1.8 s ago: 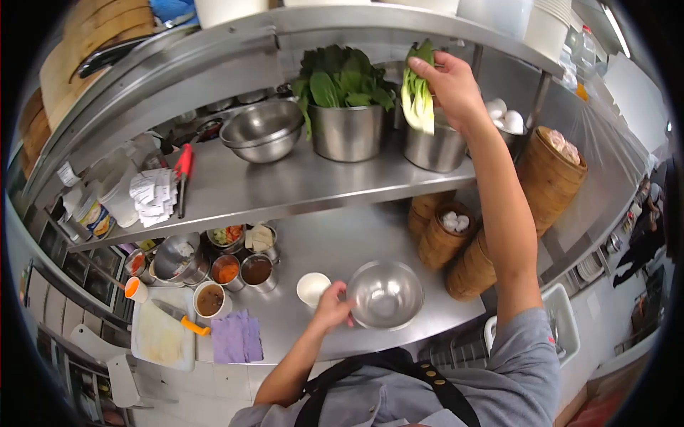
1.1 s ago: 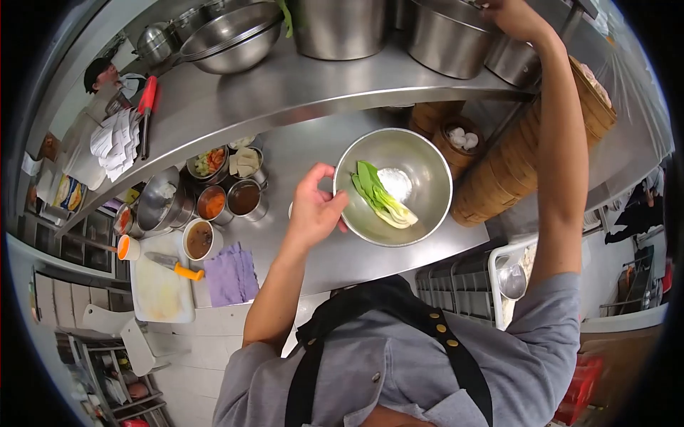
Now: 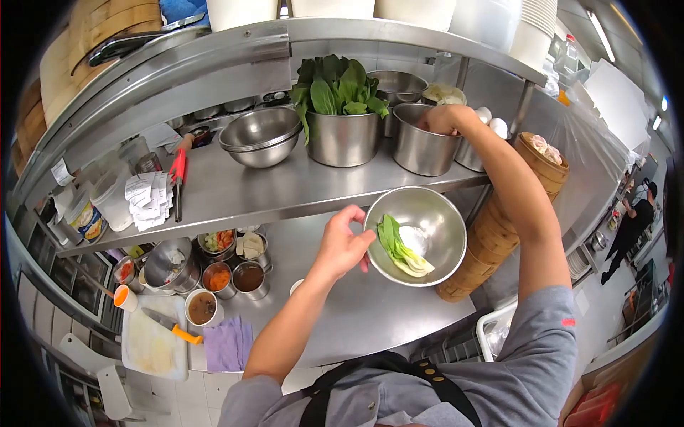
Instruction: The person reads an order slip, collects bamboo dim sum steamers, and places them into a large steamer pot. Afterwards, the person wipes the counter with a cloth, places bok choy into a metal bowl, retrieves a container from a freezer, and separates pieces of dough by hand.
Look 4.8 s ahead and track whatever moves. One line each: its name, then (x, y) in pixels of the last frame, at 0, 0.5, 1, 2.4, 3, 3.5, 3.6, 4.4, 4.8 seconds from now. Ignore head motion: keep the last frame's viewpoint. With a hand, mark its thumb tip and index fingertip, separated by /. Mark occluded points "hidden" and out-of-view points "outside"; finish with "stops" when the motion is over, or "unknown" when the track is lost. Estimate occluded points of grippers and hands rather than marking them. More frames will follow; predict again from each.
steel mixing bowl: (415, 236) (440, 209) (442, 207) (361, 316) (392, 378) (427, 392) (427, 401) (423, 391) (418, 425)
bok choy: (403, 248) (425, 223) (431, 221) (348, 325) (382, 380) (418, 392) (419, 399) (417, 385) (413, 420)
round white vegetable slice: hidden hidden (450, 127) (362, 314) hidden hidden hidden hidden hidden
purple cloth: (229, 345) (229, 345) (229, 345) (229, 345) (255, 350) (362, 265) (325, 237) (412, 293) (317, 337)
left hand: (371, 229)/(368, 223) (399, 196)/(395, 192) (404, 196)/(397, 187) (330, 312)/(323, 303) (270, 361)/(267, 349) (362, 275)/(362, 267) (334, 246)/(330, 237) (402, 308)/(416, 306) (322, 358)/(328, 343)
right hand: (432, 138)/(423, 133) (430, 133)/(431, 127) (454, 131)/(443, 123) (374, 289)/(390, 280) (412, 385)/(414, 375) (438, 405)/(441, 398) (436, 414)/(440, 408) (425, 405)/(431, 401) outside

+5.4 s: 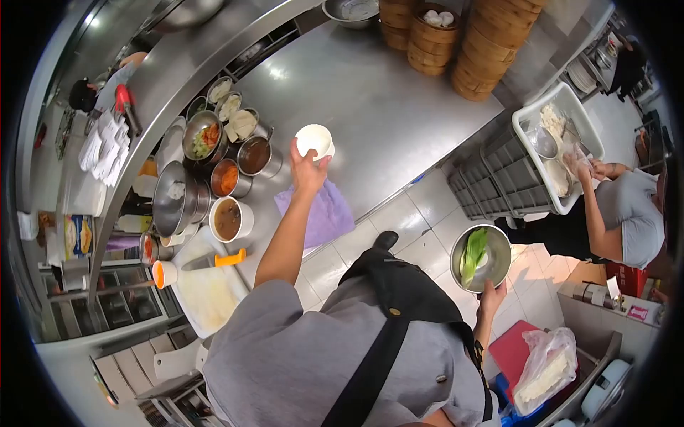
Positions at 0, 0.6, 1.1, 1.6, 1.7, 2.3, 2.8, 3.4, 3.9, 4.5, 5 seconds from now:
steel mixing bowl: (480, 258) (491, 276) (554, 342) (598, 324) (606, 316) (635, 277) (641, 224) (652, 184) (655, 159) (655, 142) (653, 146)
bok choy: (473, 254) (483, 271) (553, 336) (600, 318) (614, 317) (635, 271) (652, 224) (652, 183) (658, 159) (655, 141) (653, 145)
round white vegetable slice: hidden hidden (554, 344) (598, 324) (606, 316) (636, 277) (642, 225) (653, 183) (655, 159) hidden hidden
white paper cup: (314, 142) (319, 143) (326, 150) (326, 150) (326, 150) (326, 150) hidden hidden hidden hidden hidden
left hand: (325, 155)/(319, 152) (357, 156)/(353, 138) (540, 322)/(543, 310) (597, 315)/(603, 306) (605, 309)/(609, 300) (633, 273)/(635, 263) (641, 225)/(639, 215) (651, 180)/(649, 174) (654, 158)/(652, 153) (654, 139)/(652, 136) (646, 142)/(643, 141)
right hand: (488, 276)/(494, 266) (494, 297)/(499, 289) (548, 360)/(553, 352) (592, 332)/(595, 332) (609, 329)/(610, 329) (632, 280)/(634, 279) (650, 235)/(653, 231) (657, 191)/(659, 188) (660, 166)/(660, 164) (660, 150)/(660, 151) (655, 151)/(655, 151)

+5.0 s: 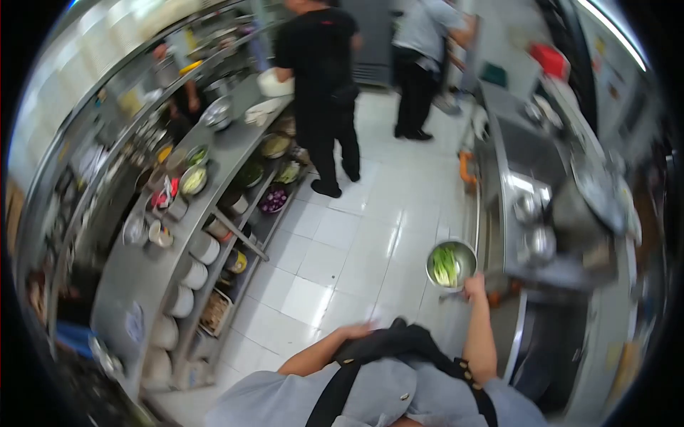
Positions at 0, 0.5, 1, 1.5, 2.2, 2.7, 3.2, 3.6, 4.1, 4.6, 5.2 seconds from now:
steel mixing bowl: (451, 265) (438, 183) (460, 159) (420, 110) (405, 97) (396, 93) (394, 116) (388, 127) (332, 207) (345, 301) (301, 278)
bok choy: (446, 267) (433, 185) (455, 159) (417, 110) (402, 97) (394, 93) (392, 117) (385, 128) (331, 211) (353, 304) (302, 284)
left hand: (378, 323)/(378, 310) (392, 220)/(391, 225) (403, 36)/(419, 35) (419, 13)/(424, 13) (388, 101)/(387, 106) (388, 95)/(388, 97) (386, 116)/(386, 120) (379, 129)/(378, 132) (330, 218)/(330, 221) (355, 307)/(353, 314) (305, 296)/(304, 297)
right hand: (464, 276)/(464, 271) (449, 191)/(451, 188) (465, 167)/(466, 166) (430, 112)/(429, 112) (416, 96)/(413, 98) (407, 90)/(409, 95) (427, 139)/(427, 143) (418, 161)/(419, 165) (390, 167)/(391, 166) (361, 172)/(359, 172) (304, 262)/(300, 261)

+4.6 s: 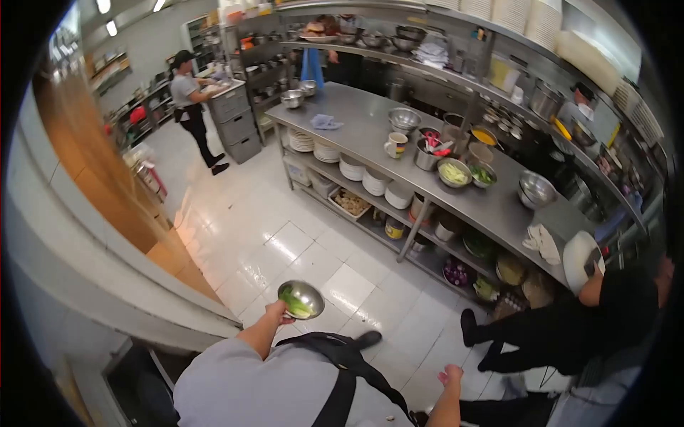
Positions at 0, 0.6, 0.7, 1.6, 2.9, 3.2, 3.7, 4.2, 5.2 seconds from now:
steel mixing bowl: (300, 299) (330, 270) (333, 274) (429, 294) (503, 291) (515, 306) (515, 386) outside hidden
bok choy: (295, 304) (325, 270) (329, 273) (428, 293) (500, 288) (515, 304) (517, 383) outside hidden
left hand: (289, 304)/(287, 301) (308, 262)/(309, 262) (313, 259)/(311, 258) (404, 233)/(407, 235) (514, 269)/(513, 271) (524, 289)/(523, 292) (531, 375)/(528, 378) (540, 420)/(534, 422) unknown
right hand: (446, 362)/(448, 360) (340, 272)/(348, 270) (345, 279)/(351, 278) (435, 306)/(430, 306) (504, 320)/(501, 318) (511, 344)/(508, 342) (515, 396)/(507, 397) outside unknown

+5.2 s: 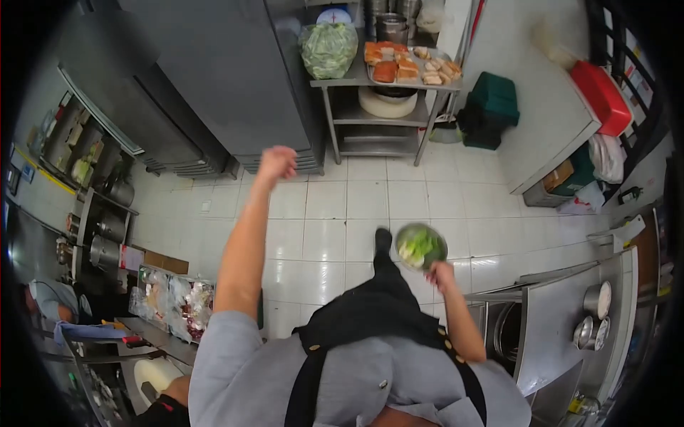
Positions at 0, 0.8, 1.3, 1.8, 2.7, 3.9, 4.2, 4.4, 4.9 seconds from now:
steel mixing bowl: (420, 247) (393, 48) stops
bok choy: (417, 247) (396, 52) stops
gray freezer door: (230, 75) (218, 68) (157, 112) (138, 172) (168, 134) (400, 10) stops
clear plastic container: hidden hidden (243, 31) (235, 68) (302, 57) (433, 47) (434, 46) (434, 55) (436, 59)
clear plastic lid: hidden hidden hidden (243, 75) (308, 91) (432, 58) (432, 54) (431, 59) (434, 60)
clump of pale dough pieces: hidden hidden hidden hidden (316, 104) (432, 72) (432, 69) (432, 71) hidden
left hand: (295, 149)/(295, 150) outside (171, 64)/(164, 66) (170, 177)/(168, 176) (258, 181)/(258, 178) (421, 57)/(419, 55) (423, 59)/(420, 59) (421, 67)/(420, 68) (421, 65)/(418, 65)
right hand: (432, 263)/(431, 265) (399, 48)/(405, 52) (301, 111)/(293, 108) (270, 58)/(268, 60) (342, 84)/(338, 92) (448, 67)/(452, 68) (449, 51)/(450, 48) (434, 42)/(430, 35) (427, 59)/(419, 55)

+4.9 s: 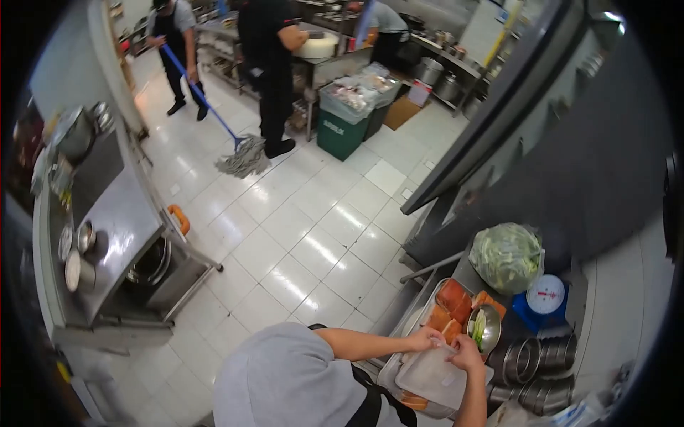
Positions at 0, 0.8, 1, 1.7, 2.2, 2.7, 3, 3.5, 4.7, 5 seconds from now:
clear plastic container: (440, 377) (423, 401) (424, 402) (435, 382) stops
clear plastic lid: (440, 373) (419, 397) (422, 402) (521, 368) stops
clump of pale dough pieces: hidden hidden hidden (431, 377) (431, 377) (434, 380) (437, 382) (442, 380) stops
left hand: (440, 341)/(442, 340) (426, 367)/(428, 373) (410, 353)/(421, 355) (430, 343)/(431, 336) (429, 375)/(439, 365) (431, 370)/(426, 363) (438, 371)/(432, 366) (429, 375)/(430, 368) (437, 378)/(438, 374) (436, 378)/(438, 373)
right hand: (445, 357)/(455, 345) (430, 390)/(440, 375) (435, 389)/(445, 375) (546, 351)/(558, 348) (469, 373)/(473, 366) (451, 387)/(457, 379) (432, 393)/(444, 381) (431, 388)/(450, 377) stops

